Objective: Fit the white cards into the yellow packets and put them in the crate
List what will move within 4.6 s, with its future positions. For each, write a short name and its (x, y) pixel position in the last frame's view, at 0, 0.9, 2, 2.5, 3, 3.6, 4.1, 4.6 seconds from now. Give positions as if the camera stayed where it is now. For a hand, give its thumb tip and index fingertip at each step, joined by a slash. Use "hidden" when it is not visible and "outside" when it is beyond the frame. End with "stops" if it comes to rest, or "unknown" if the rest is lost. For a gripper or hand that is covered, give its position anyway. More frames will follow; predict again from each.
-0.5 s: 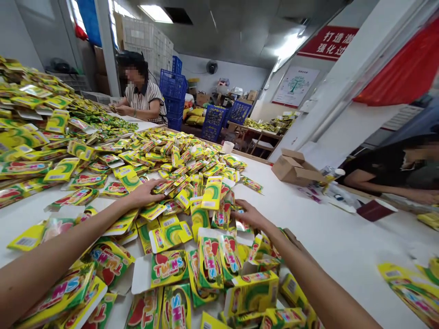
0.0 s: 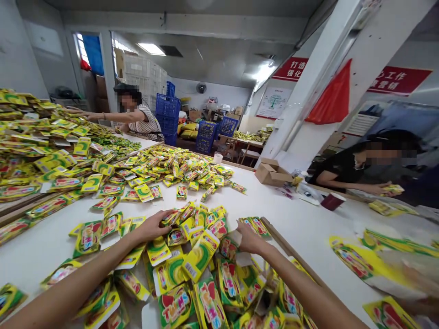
bunch of yellow packets: (195, 236) (218, 283) stops
left hand: (170, 226)/(175, 210) outside/(182, 296) outside outside outside outside outside outside

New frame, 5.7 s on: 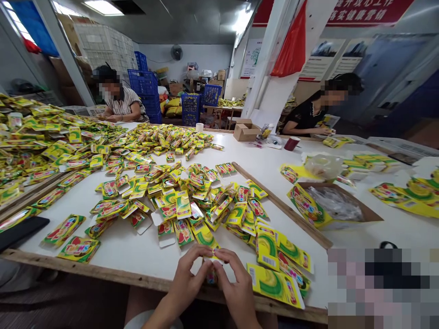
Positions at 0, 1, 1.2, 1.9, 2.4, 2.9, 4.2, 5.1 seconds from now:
yellow and green packet: (212, 270) (264, 295) hidden hidden hidden hidden hidden hidden
yellow and green packet: (276, 286) (276, 286) (276, 286) (227, 268) (224, 271) (225, 275) hidden hidden
yellow and green packet: (204, 235) (204, 235) (204, 235) (204, 235) (204, 235) (204, 235) (212, 246) (224, 270)
left hand: (210, 260)/(214, 256) (208, 264)/(211, 257) (212, 264)/(216, 262) (218, 272)/(215, 251) (219, 267)/(224, 257) (218, 265)/(223, 259) (209, 260)/(224, 246) (218, 259)/(221, 252)
right hand: (218, 262)/(215, 257) (275, 284)/(271, 281) (323, 312)/(322, 306) (241, 271)/(240, 266) (232, 264)/(229, 257) (229, 264)/(224, 259) (327, 317)/(321, 312) (231, 255)/(228, 254)

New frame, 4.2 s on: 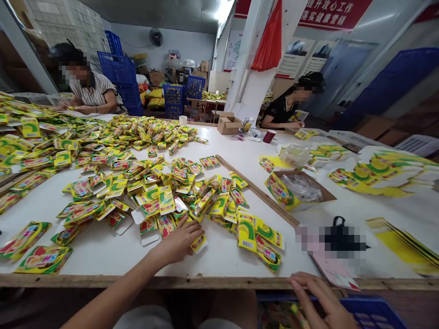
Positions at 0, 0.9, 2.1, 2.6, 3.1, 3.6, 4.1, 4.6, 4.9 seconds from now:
yellow and green packet: (195, 238) (205, 259) (206, 260) hidden hidden hidden hidden hidden hidden
yellow and green packet: (247, 231) (247, 231) (247, 231) (247, 231) (253, 234) (201, 249) (204, 258) stops
left hand: (193, 250)/(208, 236) (201, 248)/(204, 241) (204, 249)/(208, 248) (204, 250)/(208, 248) (203, 251)/(206, 248) (199, 248)/(190, 230) (201, 251)/(204, 237) (199, 249)/(203, 239) (202, 244)/(204, 241)
right hand: (292, 284)/(289, 280) (213, 244)/(210, 243) (211, 248)/(206, 246) (293, 275)/(294, 273) (250, 242)/(254, 234) (208, 253)/(208, 241) (211, 250)/(209, 240) (211, 245)/(208, 241) (211, 243)/(209, 240)

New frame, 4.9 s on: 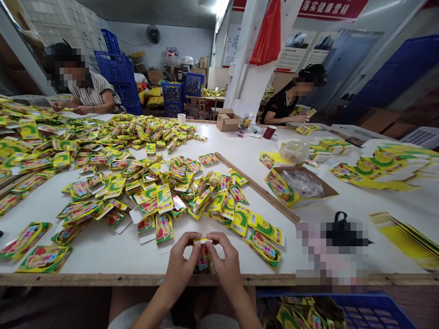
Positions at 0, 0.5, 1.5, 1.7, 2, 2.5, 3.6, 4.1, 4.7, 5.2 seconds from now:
yellow and green packet: (240, 220) (240, 220) (240, 220) (241, 220) (247, 221) (200, 242) (197, 256) (199, 258) hidden hidden
yellow and green packet: (264, 249) (264, 249) (264, 249) (264, 249) (264, 249) (264, 249) (264, 249) (264, 249) (264, 249) (205, 249)
left hand: (200, 242)/(202, 238) (200, 236)/(202, 238) (201, 246)/(205, 245) (201, 246)/(204, 245) (200, 246)/(203, 243) (196, 244)/(192, 225) (198, 240)/(200, 238) (198, 241)/(202, 241) (201, 248)/(204, 244) (201, 254)/(199, 237)
right hand: (209, 241)/(207, 238) (208, 235)/(207, 237) (262, 250)/(265, 246) (228, 228)/(239, 218) (245, 223)/(248, 218) (204, 247)/(206, 237) (204, 239)/(202, 238) (203, 241)/(200, 240) (270, 261)/(269, 250) (209, 241)/(220, 230)

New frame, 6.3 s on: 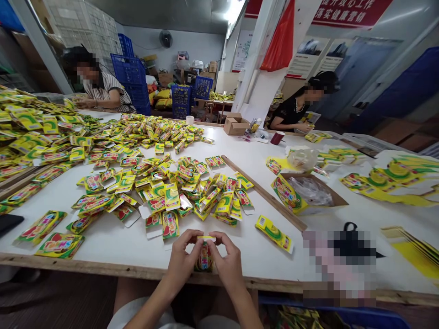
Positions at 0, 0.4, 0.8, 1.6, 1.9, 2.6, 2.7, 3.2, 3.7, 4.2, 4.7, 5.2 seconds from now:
yellow and green packet: (204, 254) (204, 256) (246, 274) hidden hidden hidden hidden hidden hidden hidden hidden hidden
yellow and green packet: (274, 234) (274, 234) (274, 234) (236, 259) (217, 257) (207, 250) (200, 245) (204, 254) (206, 253) (206, 253) (206, 254) (278, 312)
left hand: (203, 239)/(205, 237) (201, 243)/(205, 241) (196, 243)/(198, 235) (212, 266)/(210, 234) (213, 269)/(212, 239) (213, 260)/(213, 246) (209, 251)/(209, 246) (202, 246)/(201, 231) (204, 241)/(208, 236) (205, 239)/(208, 238) (205, 240)/(209, 239) (203, 240)/(205, 235)
right hand: (209, 240)/(209, 236) (211, 243)/(208, 241) (247, 253)/(242, 257) (246, 272)/(240, 252) (228, 270)/(222, 251) (214, 245)/(221, 235) (213, 242)/(221, 231) (214, 243)/(213, 235) (216, 237)/(214, 234) (212, 239)/(210, 238) (212, 240)/(210, 240) (262, 256)/(260, 257)

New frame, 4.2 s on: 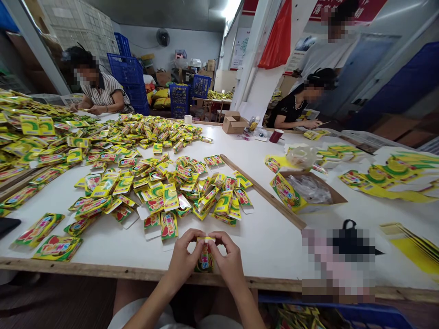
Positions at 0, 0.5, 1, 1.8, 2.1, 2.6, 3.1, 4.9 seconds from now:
yellow and green packet: (205, 254) (205, 255) (277, 313) hidden hidden hidden hidden hidden
yellow and green packet: hidden hidden hidden (199, 238) (205, 238) (202, 251) (200, 253) (283, 296)
left hand: (204, 239)/(207, 238) (204, 241)/(208, 239) (202, 240)/(204, 235) (198, 242)/(195, 224) (205, 255)/(201, 225) (197, 241)/(196, 226) (198, 244)/(200, 234) (181, 213)/(176, 198)
right hand: (211, 240)/(209, 238) (211, 240)/(209, 240) (261, 256)/(259, 257) (200, 236)/(199, 233) (204, 235)/(202, 230) (208, 240)/(214, 231) (209, 237)/(206, 235) (277, 280)/(278, 277)

